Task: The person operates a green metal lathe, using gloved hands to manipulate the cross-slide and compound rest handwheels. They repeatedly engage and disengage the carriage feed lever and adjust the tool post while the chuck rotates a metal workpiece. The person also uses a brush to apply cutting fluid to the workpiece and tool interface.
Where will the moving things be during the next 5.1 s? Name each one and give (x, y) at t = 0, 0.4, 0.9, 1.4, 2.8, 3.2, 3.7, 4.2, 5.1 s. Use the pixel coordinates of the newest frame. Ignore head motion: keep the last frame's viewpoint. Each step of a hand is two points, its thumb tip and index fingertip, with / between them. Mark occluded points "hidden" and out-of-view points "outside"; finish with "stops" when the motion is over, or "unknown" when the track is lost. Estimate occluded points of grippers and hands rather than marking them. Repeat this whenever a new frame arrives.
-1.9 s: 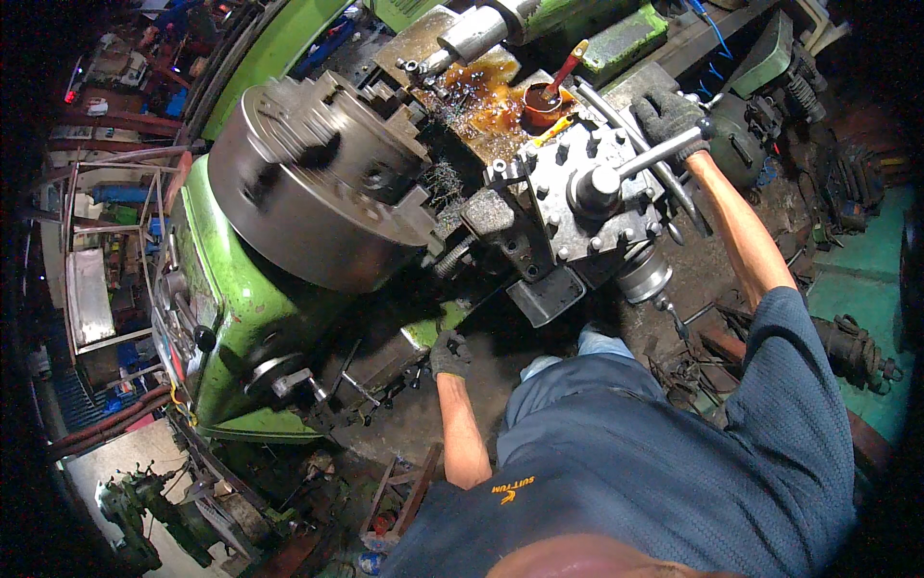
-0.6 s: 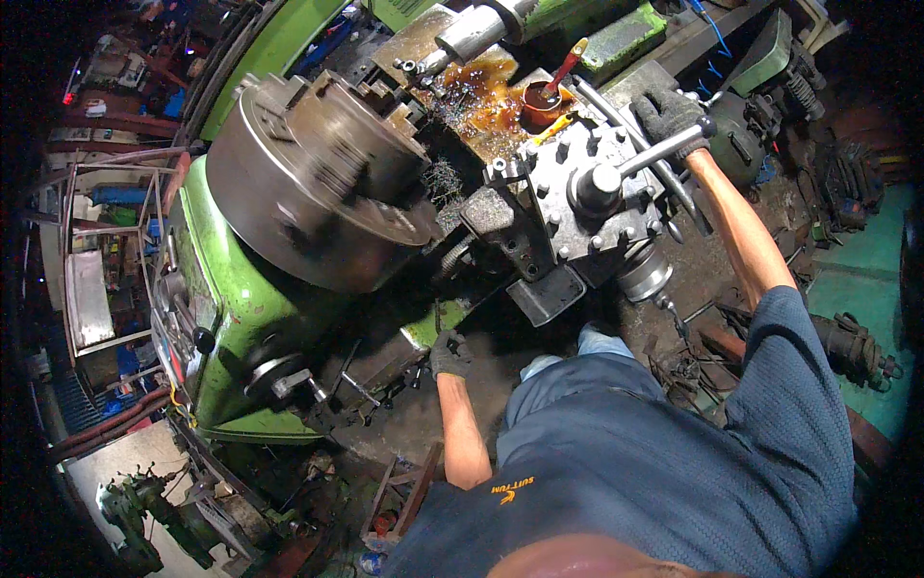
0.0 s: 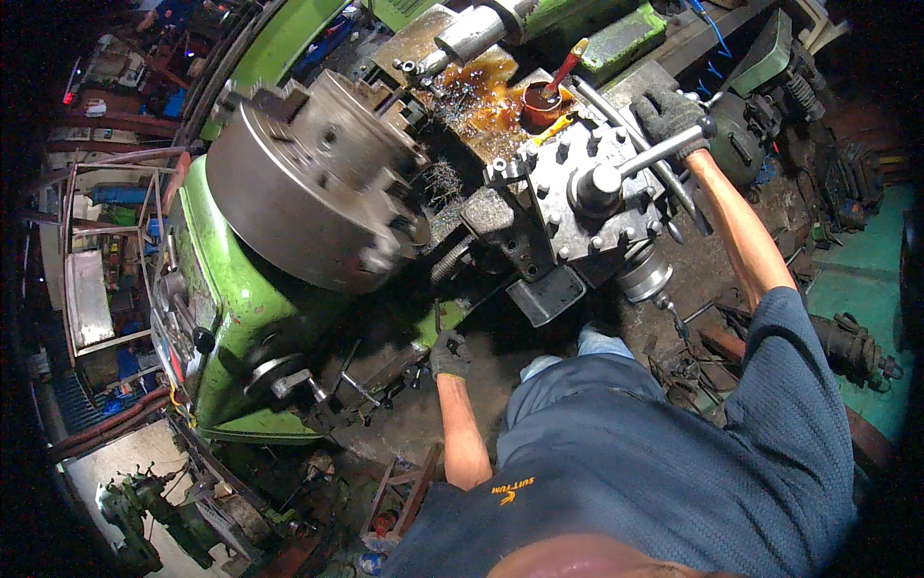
bent metal control lever with black knob: (439, 324) (439, 323) (440, 324) (440, 322) (464, 328) (491, 334) (578, 348) (578, 348) hidden
left hand: (448, 329)/(451, 337) (449, 329)/(449, 335) (447, 329)/(449, 336) (448, 329)/(449, 336) (481, 351)/(486, 348) (577, 232)/(557, 220) (632, 146)/(616, 138) (635, 148)/(620, 149) (615, 150)/(601, 144)
right hand: (639, 101)/(648, 97) (639, 100)/(647, 97) (638, 103)/(649, 97) (639, 99)/(647, 96) (634, 102)/(645, 99) (628, 105)/(634, 103) (623, 109)/(625, 106) (623, 110)/(626, 109) (624, 118)/(625, 118)

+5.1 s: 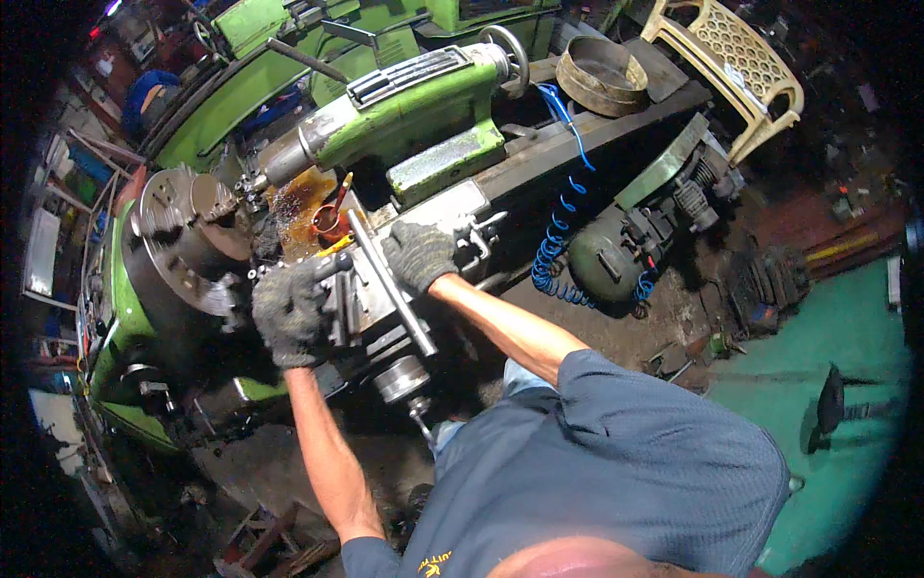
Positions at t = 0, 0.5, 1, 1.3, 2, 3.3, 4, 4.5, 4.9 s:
left hand: (303, 277)/(306, 270) (272, 274)/(275, 280) (266, 280)/(266, 281) (264, 285)/(267, 283) stops
right hand: (387, 242)/(399, 242) (494, 222)/(490, 220) (533, 139)/(531, 131) (525, 142)/(523, 131) (523, 143)/(533, 145) stops

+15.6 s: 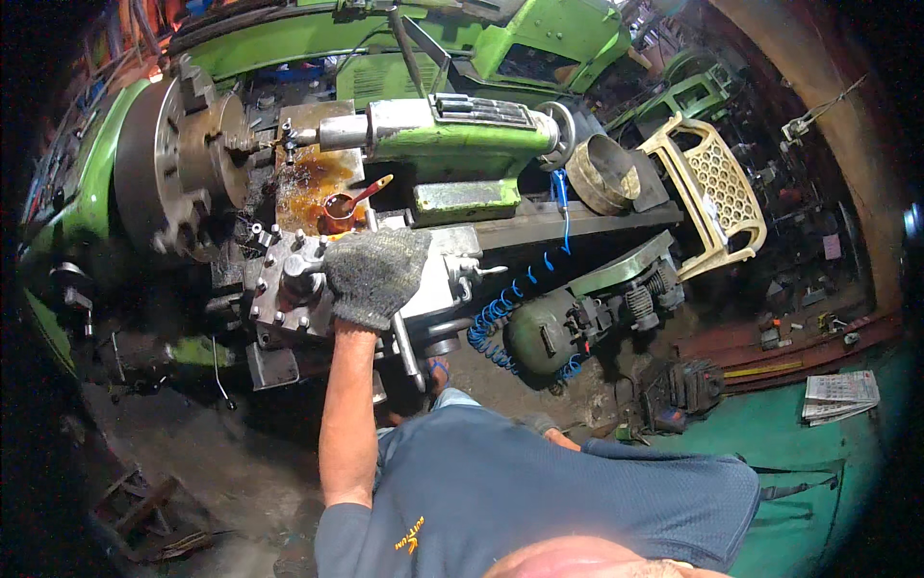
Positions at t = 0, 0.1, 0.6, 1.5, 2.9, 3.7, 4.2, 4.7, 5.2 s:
left hand: (418, 241)/(399, 252) (418, 242)/(400, 252) (415, 239)/(390, 259) (362, 236)/(351, 247) (374, 262)/(364, 262) (418, 255)/(405, 268) (432, 283)/(431, 279) (423, 277)/(421, 273) (346, 308)/(344, 299)
right hand: (540, 421)/(542, 422) (536, 426)/(537, 428) (519, 410)/(520, 412) (492, 396)/(492, 394) (557, 122)/(562, 120) (571, 131)/(579, 130) (583, 136)/(591, 137) (591, 132)/(600, 135) (533, 193)/(540, 184)

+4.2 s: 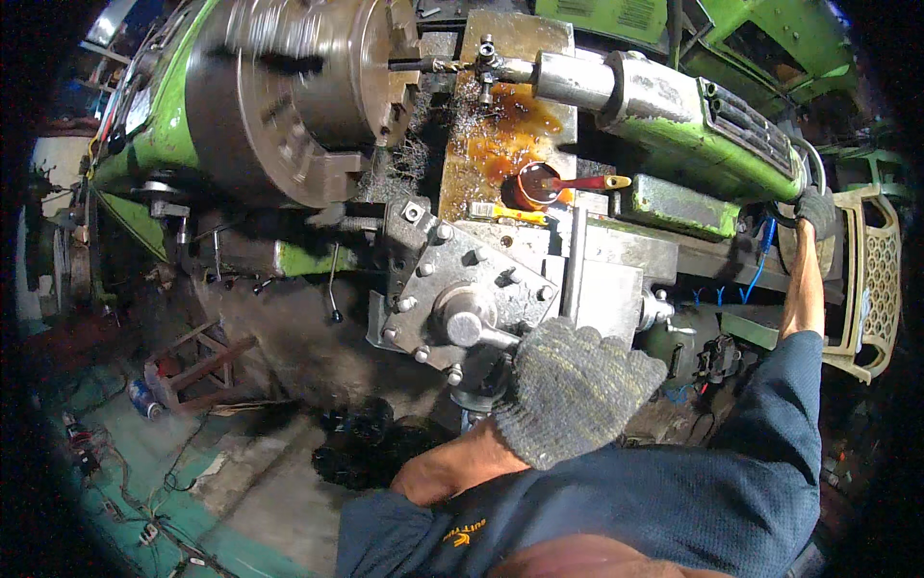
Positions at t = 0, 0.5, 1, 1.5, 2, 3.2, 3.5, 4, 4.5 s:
blue air blow gun: (768, 234) (768, 234) (746, 208) (748, 210) (777, 260) (578, 90) (578, 85) (514, 67) (517, 67)
left hand: (631, 382)/(632, 373) (624, 368)/(624, 361) (511, 328)/(512, 319) (560, 329)/(558, 316) (576, 300)/(560, 304) (596, 295)/(580, 298) (586, 286)/(571, 284) (581, 292)/(562, 282) (556, 284)/(540, 277)
right hand: (812, 186)/(817, 189) (818, 183)/(823, 189) (734, 205)/(742, 198) (741, 217)/(749, 206) (752, 269)/(760, 243) (600, 121)/(596, 105) (595, 114)/(592, 98) (529, 108)/(542, 105) (534, 110)/(546, 109)

